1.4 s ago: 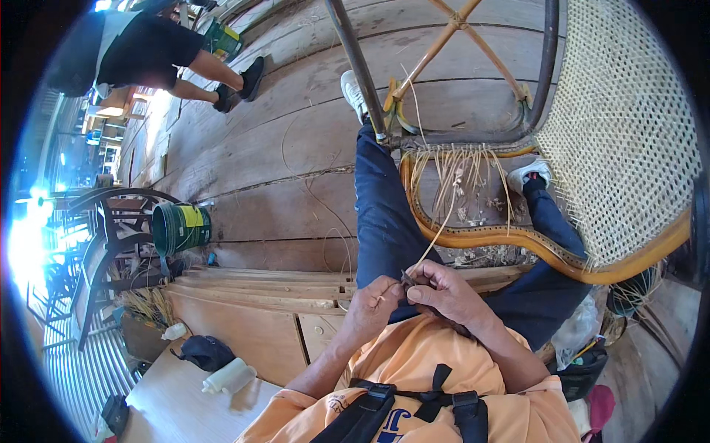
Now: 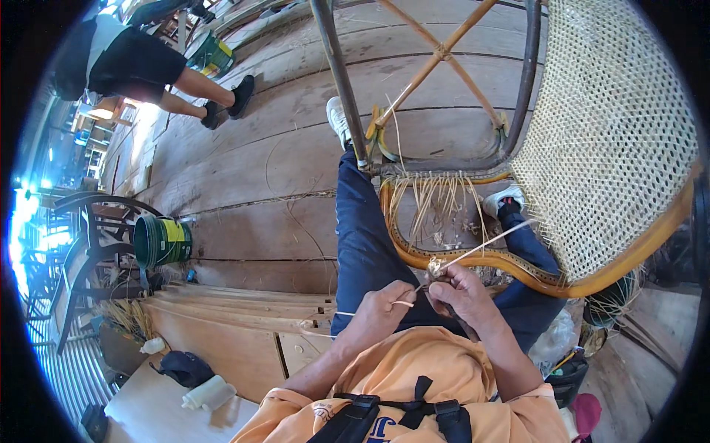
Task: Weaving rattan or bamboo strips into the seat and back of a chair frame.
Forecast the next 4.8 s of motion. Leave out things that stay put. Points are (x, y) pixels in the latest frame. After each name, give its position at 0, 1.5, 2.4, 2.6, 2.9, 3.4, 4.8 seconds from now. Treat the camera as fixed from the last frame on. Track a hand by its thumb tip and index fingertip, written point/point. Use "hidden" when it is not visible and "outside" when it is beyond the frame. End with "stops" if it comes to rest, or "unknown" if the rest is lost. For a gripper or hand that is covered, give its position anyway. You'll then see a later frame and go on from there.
long thin rattan strip: (460, 258) (496, 315) (508, 318) (473, 328) (477, 327) (466, 329) (388, 319)
small dark-handled knife: (444, 302) hidden (481, 360) (492, 358) (509, 362) (522, 355) hidden
left hand: (410, 296)/(409, 297) (438, 323)/(433, 326) (458, 330)/(457, 327) (436, 337)/(432, 335) (384, 339)/(379, 340) (342, 328)/(336, 333) (486, 309)/(483, 304)

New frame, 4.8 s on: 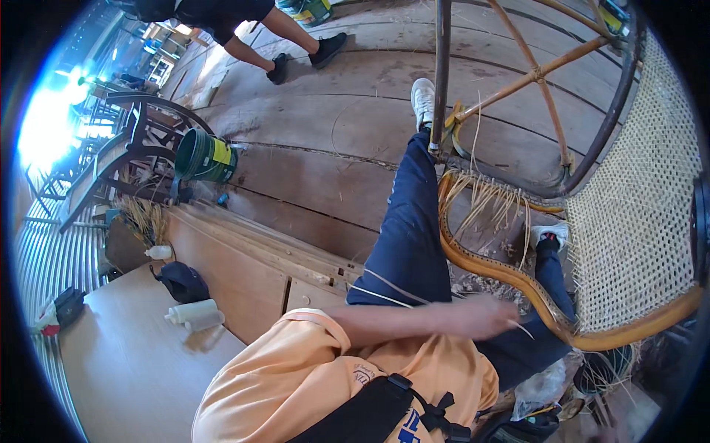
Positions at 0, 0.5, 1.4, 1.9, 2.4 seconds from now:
long thin rattan strip: (413, 298) (518, 328) (546, 357) (502, 325) (490, 322)
small dark-handled knife: hidden (562, 441) (506, 388) (505, 365) (499, 359)
left hand: (507, 322)/(505, 318) (485, 304)/(484, 300) (523, 355)/(507, 361) (472, 321)/(467, 324) (464, 320)/(459, 318)
right hand: (567, 401)/(565, 394) (594, 434)/(595, 413) (526, 371)/(528, 349) (525, 336)/(518, 328) (511, 324)/(507, 319)

